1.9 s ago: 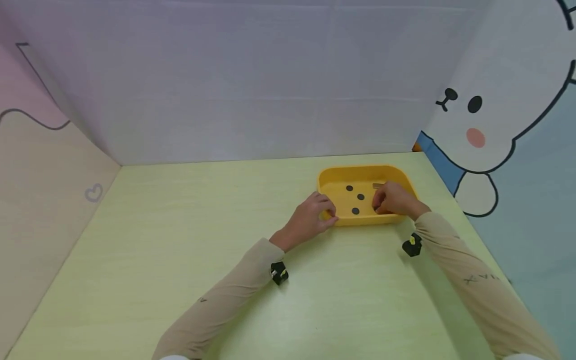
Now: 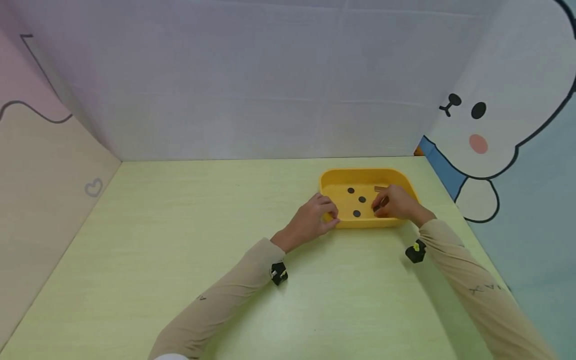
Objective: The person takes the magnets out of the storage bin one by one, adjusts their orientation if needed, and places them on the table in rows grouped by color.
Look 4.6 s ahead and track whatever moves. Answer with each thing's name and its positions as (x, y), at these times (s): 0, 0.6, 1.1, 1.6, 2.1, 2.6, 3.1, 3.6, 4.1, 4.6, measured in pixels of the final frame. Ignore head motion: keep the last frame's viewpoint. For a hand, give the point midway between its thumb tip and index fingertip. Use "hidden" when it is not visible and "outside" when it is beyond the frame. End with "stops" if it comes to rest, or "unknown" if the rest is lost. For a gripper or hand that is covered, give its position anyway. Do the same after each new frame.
round black magnet: (375, 209) (375, 204) (380, 202) (384, 209) (381, 225) (373, 232) (368, 238) (360, 243) (353, 242) (349, 244)
right hand: (372, 210) (373, 204) (379, 202) (384, 209) (380, 224) (373, 232) (368, 238) (360, 242) (352, 242) (347, 245)

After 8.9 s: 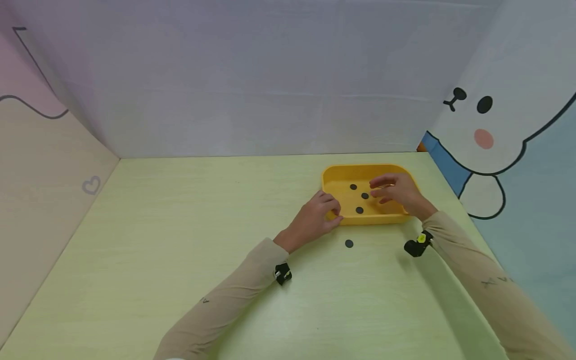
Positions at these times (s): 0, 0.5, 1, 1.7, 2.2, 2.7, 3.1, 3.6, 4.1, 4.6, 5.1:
right hand: (370, 187) (365, 190) (362, 195) (360, 195) (357, 197) (359, 196) (360, 195) (360, 196) (362, 197) (362, 196) (368, 190)

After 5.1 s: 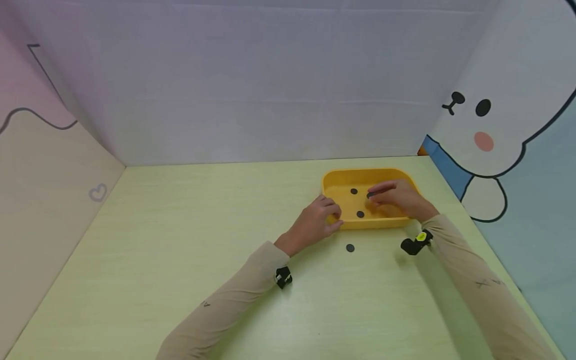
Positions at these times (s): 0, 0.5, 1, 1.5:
round black magnet: (370, 195) (375, 194) (379, 199) (379, 208)
right hand: (368, 194) (373, 193) (378, 198) (380, 207)

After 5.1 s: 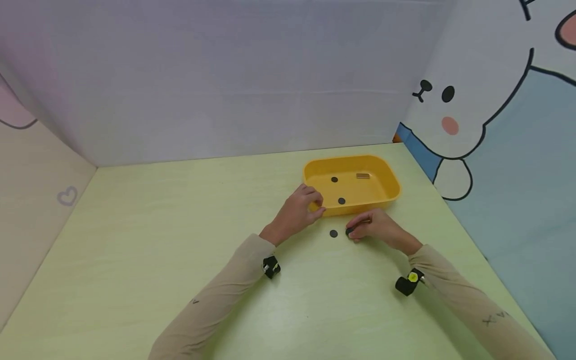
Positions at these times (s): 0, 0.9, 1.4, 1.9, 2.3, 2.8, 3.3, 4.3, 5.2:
right hand: (347, 231) (347, 234) (348, 233) (349, 227) (356, 217) (361, 203) (358, 191) (353, 184) (344, 190)

